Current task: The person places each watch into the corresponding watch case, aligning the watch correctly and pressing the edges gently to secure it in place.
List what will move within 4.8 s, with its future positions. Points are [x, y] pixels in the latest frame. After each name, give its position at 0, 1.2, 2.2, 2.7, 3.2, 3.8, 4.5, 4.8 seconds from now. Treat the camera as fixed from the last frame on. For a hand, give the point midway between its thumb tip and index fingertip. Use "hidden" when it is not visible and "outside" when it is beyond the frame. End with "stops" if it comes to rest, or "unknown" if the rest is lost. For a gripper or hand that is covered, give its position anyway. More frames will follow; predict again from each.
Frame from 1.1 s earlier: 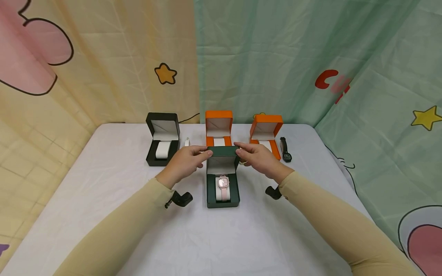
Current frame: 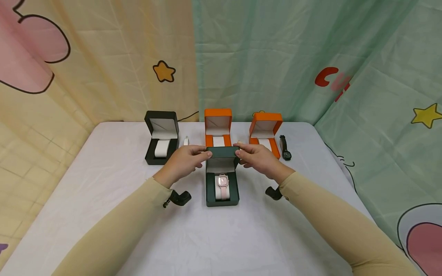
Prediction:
left hand: [209, 152] [210, 163] [211, 186] [211, 187] [211, 187] [207, 186] [164, 151] [159, 148]
right hand: [233, 149] [234, 161] [234, 184] [234, 185] [234, 185] [234, 181] [219, 157] [208, 149]

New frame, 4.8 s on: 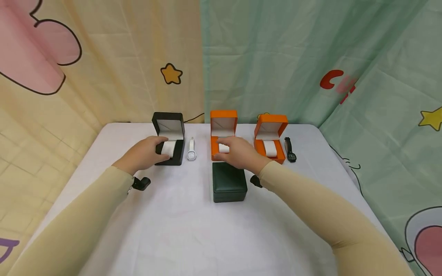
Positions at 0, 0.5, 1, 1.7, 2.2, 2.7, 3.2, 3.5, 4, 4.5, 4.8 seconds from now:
right hand: [213, 149] [196, 150] [192, 152] [192, 152] [192, 155] [191, 154] [190, 158] [190, 157] stops

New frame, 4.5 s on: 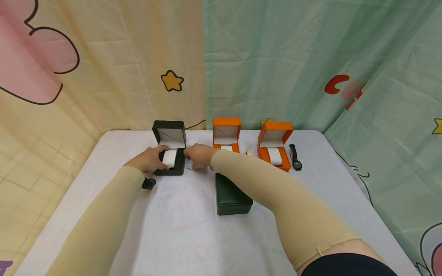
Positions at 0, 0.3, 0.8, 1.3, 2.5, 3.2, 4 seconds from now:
white wristwatch: [190, 164] [190, 163] [191, 163] [191, 159] [206, 160] [211, 167] [215, 167]
right hand: [189, 164] [189, 164] [189, 164] [190, 159] [204, 164] [210, 171] [213, 170]

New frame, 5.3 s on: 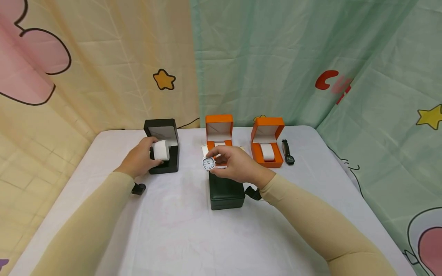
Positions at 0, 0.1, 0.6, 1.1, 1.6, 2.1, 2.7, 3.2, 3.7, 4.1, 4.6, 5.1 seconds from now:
white wristwatch: [209, 163] [209, 163] [210, 159] [213, 157] [214, 157] [214, 156] [214, 155] [213, 155] [211, 153] [212, 154] stops
white watch cushion: [161, 150] [160, 150] [170, 148] [194, 153] [201, 154] [202, 154] [203, 153] [203, 152] [204, 150] [205, 151] stops
left hand: [156, 152] [155, 151] [168, 150] [191, 154] [197, 155] [198, 156] [198, 155] [199, 153] [200, 153] [201, 154] stops
right hand: [207, 166] [207, 166] [210, 163] [212, 160] [213, 160] [213, 159] [212, 158] [212, 157] [211, 154] stops

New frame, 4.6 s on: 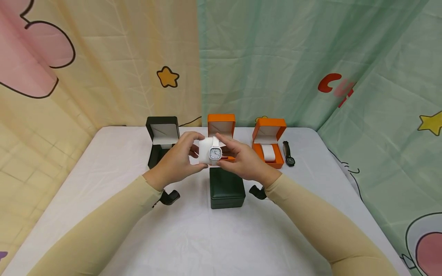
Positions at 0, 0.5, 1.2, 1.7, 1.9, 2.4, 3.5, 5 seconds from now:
white wristwatch: [215, 153] [213, 156] [213, 156] [213, 156] [213, 156] [213, 155] [207, 153] [184, 148]
white watch cushion: [208, 151] [208, 153] [208, 153] [208, 153] [208, 153] [209, 153] [203, 151] [183, 146]
right hand: [215, 149] [212, 151] [212, 153] [212, 153] [212, 153] [211, 153] [203, 152] [181, 147]

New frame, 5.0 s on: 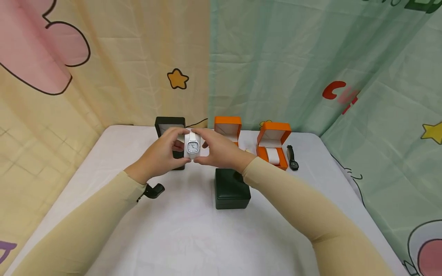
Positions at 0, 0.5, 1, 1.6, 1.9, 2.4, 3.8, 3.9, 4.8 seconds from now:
white wristwatch: [193, 147] [177, 144] [169, 144] [169, 147] [170, 149] stops
white watch cushion: [192, 146] [177, 143] [169, 144] [169, 148] [170, 150] [169, 152] stops
left hand: [187, 147] [172, 144] [165, 145] [166, 148] [166, 151] stops
right hand: [190, 146] [178, 145] [171, 146] [173, 151] [174, 154] stops

